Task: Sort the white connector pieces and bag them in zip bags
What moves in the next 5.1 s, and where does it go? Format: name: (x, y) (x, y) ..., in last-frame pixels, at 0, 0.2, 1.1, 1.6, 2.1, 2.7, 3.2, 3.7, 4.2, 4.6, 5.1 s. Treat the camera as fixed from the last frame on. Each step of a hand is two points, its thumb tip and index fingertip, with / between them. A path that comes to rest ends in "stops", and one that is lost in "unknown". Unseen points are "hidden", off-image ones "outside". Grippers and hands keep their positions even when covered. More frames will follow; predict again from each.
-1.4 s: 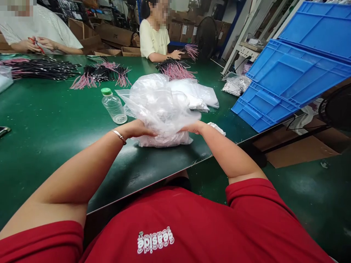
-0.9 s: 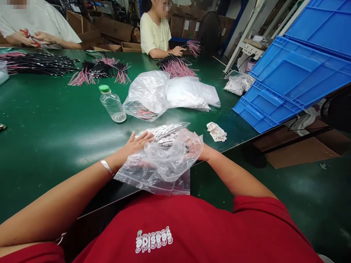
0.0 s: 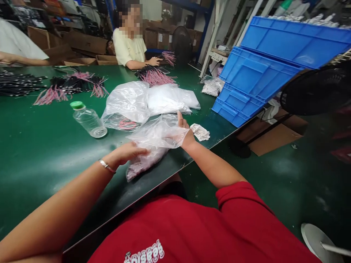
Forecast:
clear zip bag of white connectors: (154, 145) (156, 136) (186, 126) (206, 63) (206, 86) hidden hidden hidden hidden hidden hidden
large translucent plastic bag: (126, 104) (126, 104) (126, 104) (126, 104) (126, 104) (130, 98) (132, 93) (158, 72) (201, 37) (202, 78) (205, 91)
left hand: (151, 150)/(148, 150) (147, 140)/(144, 132) (137, 146)/(137, 151) unknown

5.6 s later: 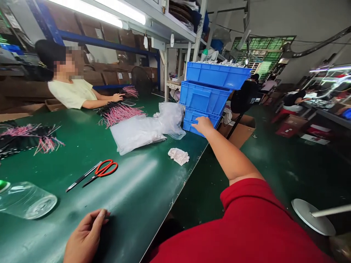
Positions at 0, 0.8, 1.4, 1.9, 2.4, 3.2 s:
clear bottle with green cap: (25, 200) (25, 200) (25, 200) (31, 160) (84, 150) (85, 149)
red-handled scissors: (104, 169) (104, 169) (104, 169) (104, 169) (104, 169) (118, 157)
left hand: (107, 210)/(107, 212) (107, 209)/(107, 208) (51, 203)/outside (60, 163)/(27, 166) (102, 156)/(82, 157) (123, 163)/(115, 154)
right hand: (193, 125)/(196, 121) (188, 152)/(185, 144) (170, 147)/(170, 145) (162, 183)/(161, 176) (161, 186)/(161, 177) (163, 181)/(161, 175)

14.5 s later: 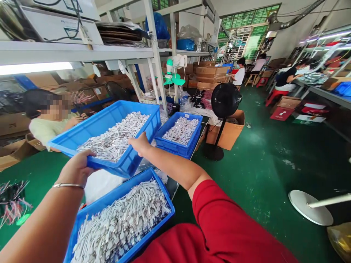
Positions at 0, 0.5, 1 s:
deep blue bin of white connectors: (112, 137) (102, 147) (109, 149)
right hand: (125, 140)/(145, 131) (111, 155)/(132, 144) (110, 160)/(130, 150)

